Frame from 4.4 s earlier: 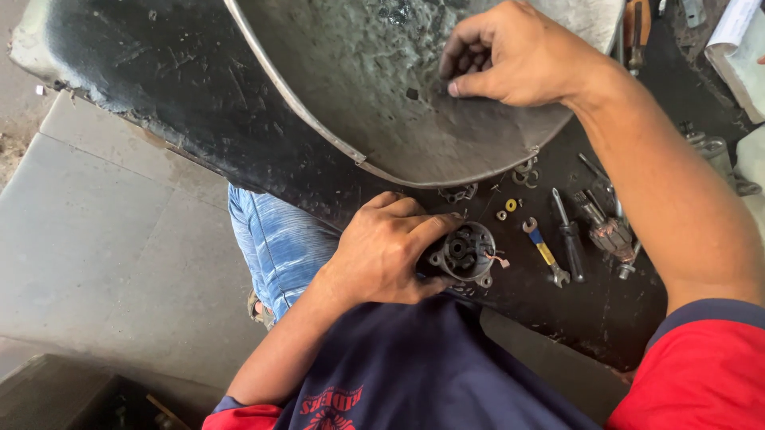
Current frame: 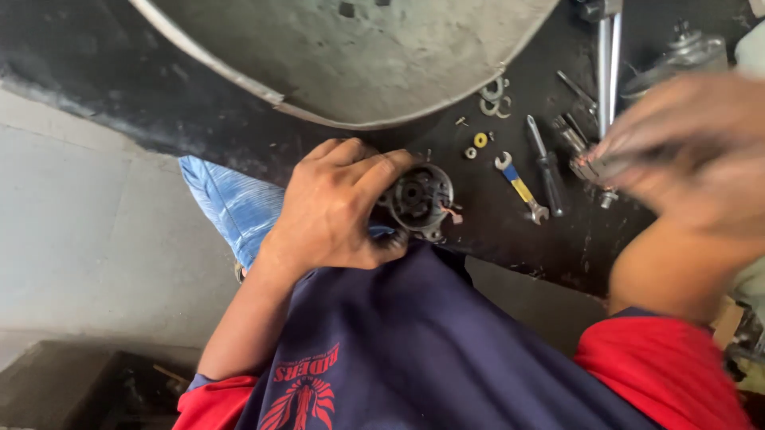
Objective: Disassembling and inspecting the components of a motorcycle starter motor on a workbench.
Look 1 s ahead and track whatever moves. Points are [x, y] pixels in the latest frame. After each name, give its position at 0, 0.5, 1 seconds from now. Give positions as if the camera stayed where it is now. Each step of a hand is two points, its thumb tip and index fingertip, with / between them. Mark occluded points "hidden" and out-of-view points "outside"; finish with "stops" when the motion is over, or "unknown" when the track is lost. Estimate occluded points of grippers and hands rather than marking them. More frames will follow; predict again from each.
round metal starter motor end cap: [420, 197] [435, 190] [438, 191]
left hand: [396, 232]/[413, 157] [412, 223]/[435, 151] [410, 224]/[432, 153]

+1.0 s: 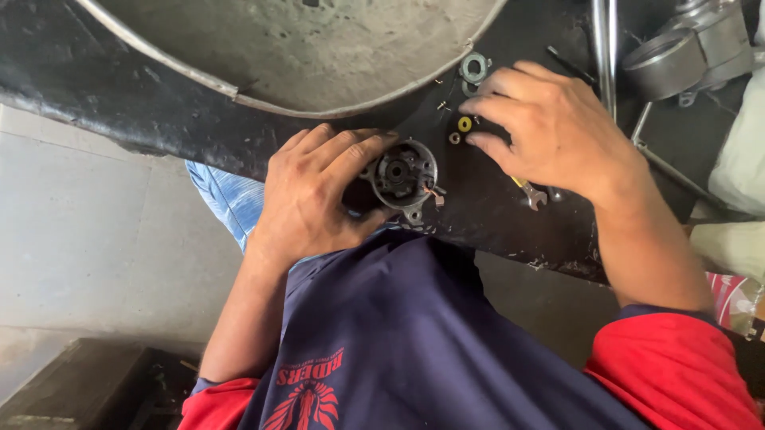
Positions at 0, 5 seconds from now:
right hand: [474, 138]/[471, 110] outside

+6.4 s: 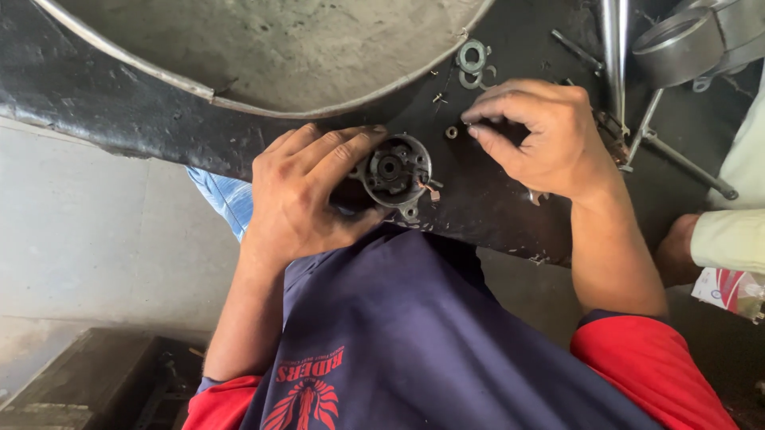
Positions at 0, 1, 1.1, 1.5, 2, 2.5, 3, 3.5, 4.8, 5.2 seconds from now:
round metal starter motor end cap: [396, 171] [384, 177] [382, 177] [378, 177] [361, 183] [365, 182] [376, 182] [379, 183] [342, 195] [348, 185]
carbon brush with copper lead and terminal bolt: [428, 188] [423, 188] [424, 185] [436, 178] [435, 174] [431, 165] [421, 157] [410, 161] [422, 178] [418, 182]
left hand: [380, 202]/[378, 131] [377, 204]/[373, 136] [374, 205]/[372, 134] [385, 211]/[369, 137] [386, 214]/[360, 138] [386, 214]/[361, 138] [388, 211]/[368, 142] [391, 209]/[369, 140] [391, 216]/[355, 145] [383, 205]/[373, 180]
right hand: [475, 129]/[472, 111] [429, 197]/[434, 183] [430, 193]/[435, 179] [438, 186]/[440, 149] [440, 170]/[456, 161] [433, 172]/[450, 155] [446, 174]/[452, 158] [420, 197]/[422, 173] [436, 179]/[440, 171] [436, 182]/[448, 176]

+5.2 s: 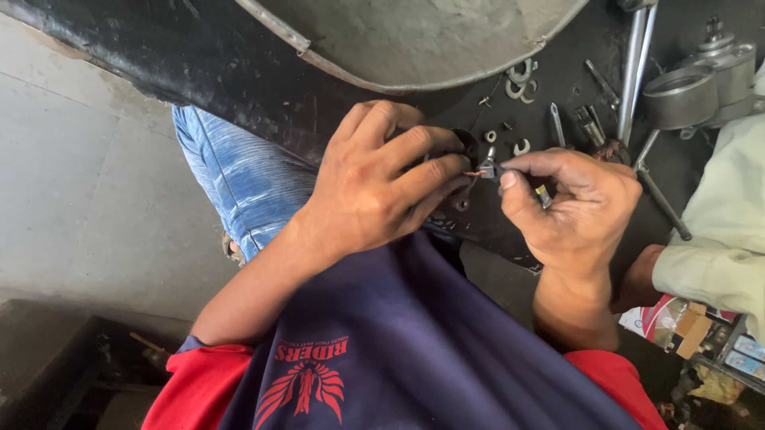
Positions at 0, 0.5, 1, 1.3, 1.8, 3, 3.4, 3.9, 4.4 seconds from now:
round metal starter motor end cap: [460, 149] [452, 146] [444, 143] stops
carbon brush with copper lead and terminal bolt: [486, 170] [491, 175] [500, 158] [496, 169] [488, 175] [503, 204] [514, 219] [506, 227] [501, 247]
left hand: [455, 184]/[462, 155] [458, 190]/[481, 164] [474, 194]/[486, 158] [477, 196]/[485, 165] [474, 189]/[474, 164] [476, 207]/[487, 205] [470, 225]/[493, 216] [475, 226]/[483, 222] [491, 268]/[481, 231]
right hand: [505, 172]/[513, 169] [493, 180]/[503, 169] [501, 169]/[501, 161] [515, 174]/[512, 129] [502, 177]/[513, 164] [499, 210]/[524, 203] [533, 233]/[538, 194] [521, 230]/[525, 198] [507, 253]/[528, 230]

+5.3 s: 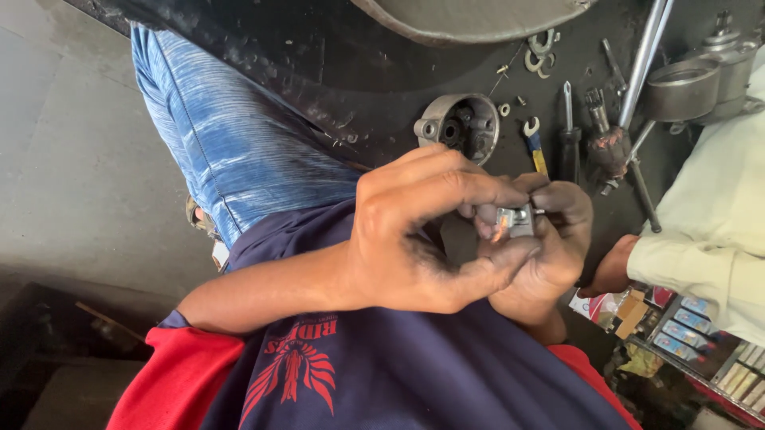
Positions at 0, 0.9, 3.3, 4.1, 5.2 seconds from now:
carbon brush with copper lead and terminal bolt: [514, 220] [499, 212] hidden hidden hidden
left hand: [513, 243]/[516, 195] [470, 234]/[479, 199] [422, 109]/[387, 15] [468, 192]/[476, 70] [473, 185]/[464, 69]
right hand: [542, 224]/[541, 204] [512, 222]/[537, 201] outside [519, 152]/[539, 121] [485, 175]/[506, 160]

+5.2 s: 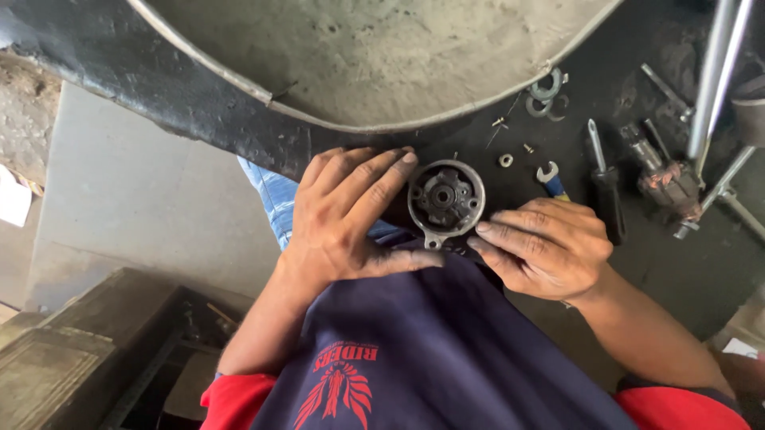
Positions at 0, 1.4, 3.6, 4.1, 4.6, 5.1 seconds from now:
round metal starter motor end cap: [445, 198] [443, 217] hidden hidden hidden hidden
large shallow metal basin: [377, 36] [377, 36] [377, 36] [377, 36] [377, 36] outside
right hand: [471, 236]/[485, 224] [461, 233]/[498, 181] [473, 232]/[517, 184] [489, 228]/[515, 200] [596, 141]/[615, 123] [569, 155]/[594, 137]

